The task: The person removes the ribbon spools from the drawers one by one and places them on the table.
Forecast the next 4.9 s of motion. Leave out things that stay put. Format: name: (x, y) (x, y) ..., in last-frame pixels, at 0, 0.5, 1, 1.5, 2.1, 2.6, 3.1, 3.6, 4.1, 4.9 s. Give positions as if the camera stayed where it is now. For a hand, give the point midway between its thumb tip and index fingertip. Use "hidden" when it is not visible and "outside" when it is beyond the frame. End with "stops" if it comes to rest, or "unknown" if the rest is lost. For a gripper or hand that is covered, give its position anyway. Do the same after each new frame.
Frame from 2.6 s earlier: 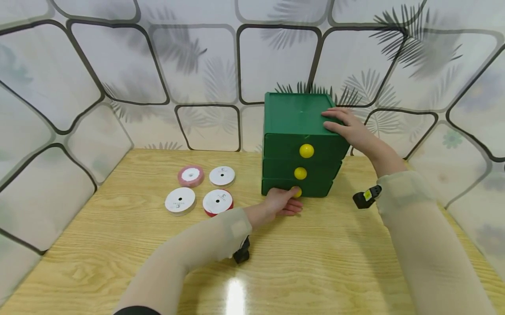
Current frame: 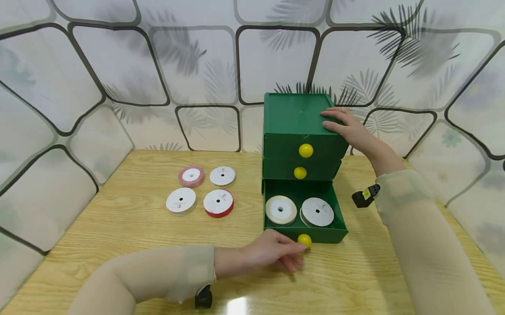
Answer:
cream ribbon spool: (281, 209) (281, 209) (281, 209) (281, 209) (284, 211) (285, 211) (286, 211) (287, 211) (288, 208) (285, 194)
left hand: (305, 250) (299, 214) (291, 195) (289, 209) (289, 213) (292, 210) (290, 211) (289, 211) (290, 208) (288, 195)

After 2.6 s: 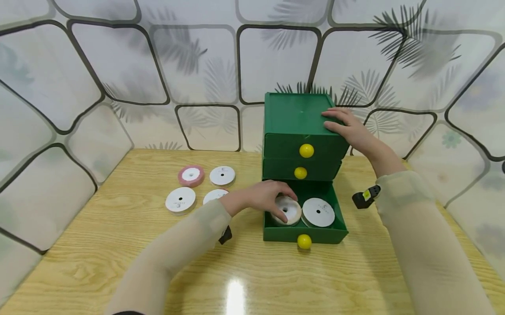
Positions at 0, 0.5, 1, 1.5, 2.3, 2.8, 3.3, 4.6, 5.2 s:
cream ribbon spool: (286, 211) (287, 211) (287, 211) (289, 209) (285, 194) (264, 192) (233, 203) (177, 215) (172, 225)
left hand: (292, 211) (290, 211) (289, 211) (290, 208) (288, 195) (270, 193) (237, 203) (183, 213) (175, 223)

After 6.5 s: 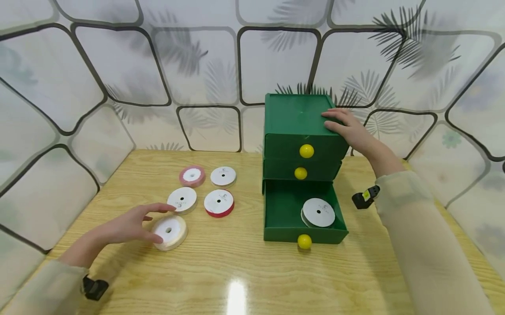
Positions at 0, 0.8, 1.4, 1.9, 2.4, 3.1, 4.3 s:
left hand: (171, 224) (214, 201) (258, 193) (292, 193) (312, 202) (322, 209) (318, 212)

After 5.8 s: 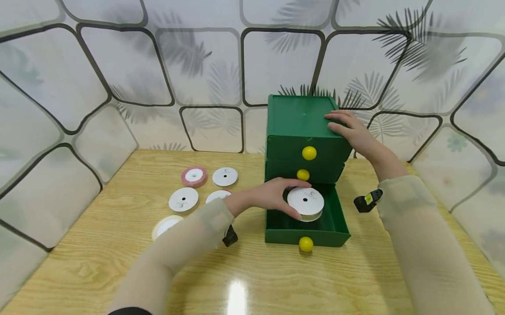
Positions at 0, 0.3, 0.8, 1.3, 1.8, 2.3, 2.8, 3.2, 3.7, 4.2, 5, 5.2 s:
white spool with pale ribbon: (305, 203) (294, 198) (269, 200) (244, 203) (214, 210) (210, 225) (212, 230) (212, 232) stops
left hand: (306, 202) (295, 196) (270, 198) (245, 202) (215, 209) (211, 222) (215, 228) (215, 233) (215, 234) (214, 226) (242, 216) (250, 225)

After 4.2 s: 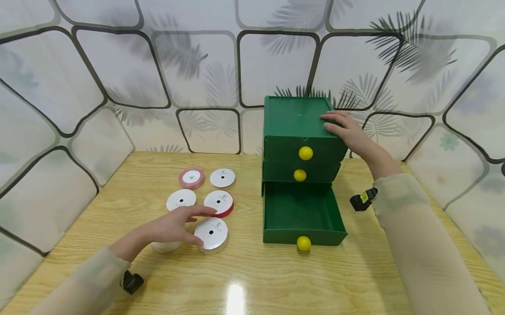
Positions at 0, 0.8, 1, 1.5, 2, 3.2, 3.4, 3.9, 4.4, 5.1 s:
green bottom drawer with yellow knob: (304, 233) (304, 233) (304, 233) (304, 233) (304, 233) (303, 229) (303, 227) (301, 212) (299, 201) (297, 190)
left hand: (212, 227) (240, 216) (248, 225) (271, 249) (288, 248) (307, 243) (307, 240) (304, 221) (301, 209) (299, 198)

